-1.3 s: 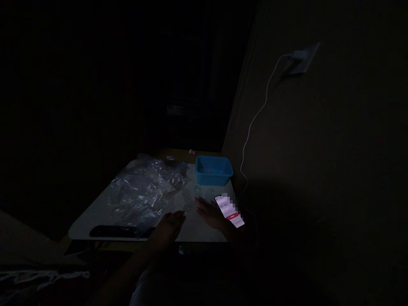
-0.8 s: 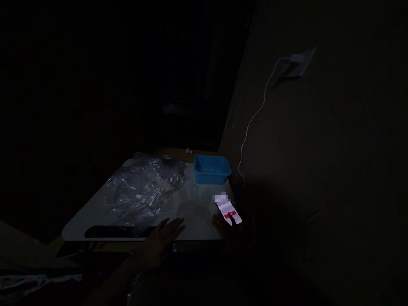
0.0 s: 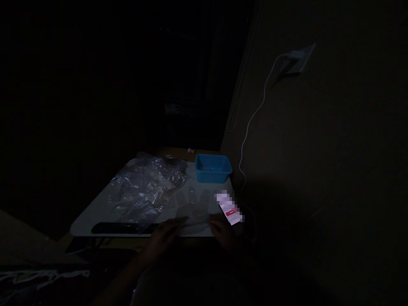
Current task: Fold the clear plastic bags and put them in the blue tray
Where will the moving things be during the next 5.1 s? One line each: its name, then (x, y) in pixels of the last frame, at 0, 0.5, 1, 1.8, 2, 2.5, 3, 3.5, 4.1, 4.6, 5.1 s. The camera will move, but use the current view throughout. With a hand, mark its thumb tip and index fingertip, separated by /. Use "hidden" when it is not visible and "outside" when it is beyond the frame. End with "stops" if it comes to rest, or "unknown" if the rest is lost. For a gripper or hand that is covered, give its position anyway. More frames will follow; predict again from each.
left hand: (179, 230)/(187, 221) (178, 220)/(182, 219) (177, 208)/(180, 212) (179, 211)/(180, 211) (179, 212)/(181, 211) (182, 212)/(180, 211) (180, 212)/(181, 209) (179, 213)/(179, 209) (179, 217)/(181, 211) (182, 220)/(184, 212) (196, 219)/(197, 207)
right hand: (211, 225)/(207, 223) (211, 216)/(209, 221) (210, 207)/(209, 214) (211, 212)/(211, 205) (212, 213)/(212, 204) (214, 218)/(215, 206) (211, 219)/(213, 209) (211, 219)/(212, 210) (213, 216)/(213, 210) (213, 222)/(210, 214) (213, 224)/(207, 219)

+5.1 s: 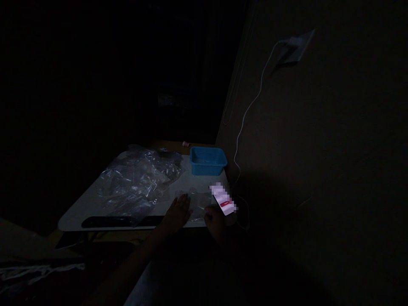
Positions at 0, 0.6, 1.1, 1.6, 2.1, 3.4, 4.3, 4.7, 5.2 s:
clear plastic bag: (194, 206) (190, 201) stops
left hand: (191, 211)/(192, 199) (188, 204)/(187, 193) (188, 205)/(187, 193) (188, 206)/(187, 193) (187, 203)/(182, 192) (186, 201)/(186, 191) (184, 205)/(182, 193) (182, 201)/(179, 192) (189, 202)/(186, 191)
right hand: (208, 215)/(202, 210) (194, 208)/(193, 196) (203, 217)/(208, 205) (191, 202)/(195, 191) (191, 202)/(198, 191) (193, 202)/(198, 192) (190, 201)/(193, 190) (194, 201)/(199, 190) (195, 201)/(199, 190)

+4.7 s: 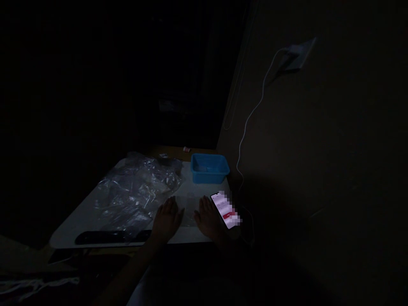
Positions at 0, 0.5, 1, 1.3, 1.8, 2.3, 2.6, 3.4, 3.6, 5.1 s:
left hand: (182, 213)/(179, 202) (190, 213)/(186, 201) (187, 212)/(182, 200) (187, 212)/(182, 200) (184, 206)/(184, 197) (178, 214)/(180, 213) (177, 204)/(176, 207) (178, 201)/(175, 208) (175, 204)/(170, 211) (180, 196)/(181, 196)
right hand: (195, 212)/(200, 200) (196, 212)/(200, 200) (202, 213)/(203, 198) (203, 227)/(194, 216) (202, 220)/(200, 220) (202, 211)/(196, 209) (201, 200)/(198, 194) (202, 196)/(195, 190) (202, 196)/(197, 189) (212, 197)/(197, 202)

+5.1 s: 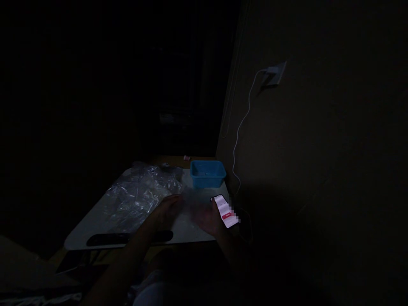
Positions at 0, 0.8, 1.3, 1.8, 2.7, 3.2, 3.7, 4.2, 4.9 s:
clear plastic bag: (194, 207) (189, 216) (190, 217) stops
left hand: (181, 198)/(182, 198) (181, 209)/(180, 213) (180, 213)/(181, 214) (179, 212)/(183, 210) (184, 226)/(187, 213) stops
right hand: (210, 198)/(197, 203) (199, 211)/(199, 211) (202, 213)/(201, 211) (203, 212)/(203, 206) (185, 227)/(181, 213) (192, 225)/(195, 211) (201, 215)/(205, 206) (194, 222)/(197, 209) (198, 218)/(197, 205)

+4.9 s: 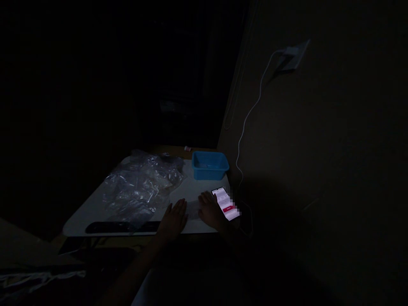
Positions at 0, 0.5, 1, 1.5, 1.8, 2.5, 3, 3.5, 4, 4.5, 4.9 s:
left hand: (186, 215)/(188, 203) (186, 215)/(186, 202) (184, 216)/(186, 200) (183, 210)/(181, 198) (179, 206)/(180, 201) (188, 204)/(188, 206) (185, 203)/(187, 204) (182, 205)/(186, 207) (187, 213)/(192, 202) (183, 212)/(188, 201) (193, 215)/(195, 202)
right hand: (199, 210)/(198, 197) (197, 208)/(197, 202) (196, 212)/(195, 211) (194, 209)/(194, 210) (192, 207)/(191, 209) (194, 202)/(192, 205) (195, 204)/(195, 204) (196, 203)/(195, 199) (201, 205)/(195, 197) (188, 215)/(190, 202) (188, 221)/(190, 202)

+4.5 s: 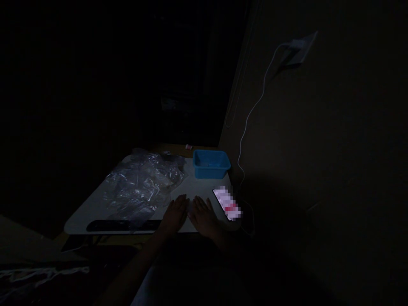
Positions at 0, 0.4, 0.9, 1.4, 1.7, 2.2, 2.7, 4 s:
left hand: (184, 211)/(189, 200) (193, 214)/(196, 201) (188, 213)/(189, 202) (184, 212)/(187, 201) (178, 210)/(179, 198) (189, 213)/(191, 201) (188, 212)/(191, 202) (184, 212)/(189, 200)
right hand: (189, 214)/(191, 201) (188, 220)/(191, 200) (187, 219)/(192, 201) (189, 216)/(190, 200) (184, 219)/(189, 202) (183, 221)/(189, 201) (182, 221)/(190, 201) (192, 206)/(192, 207)

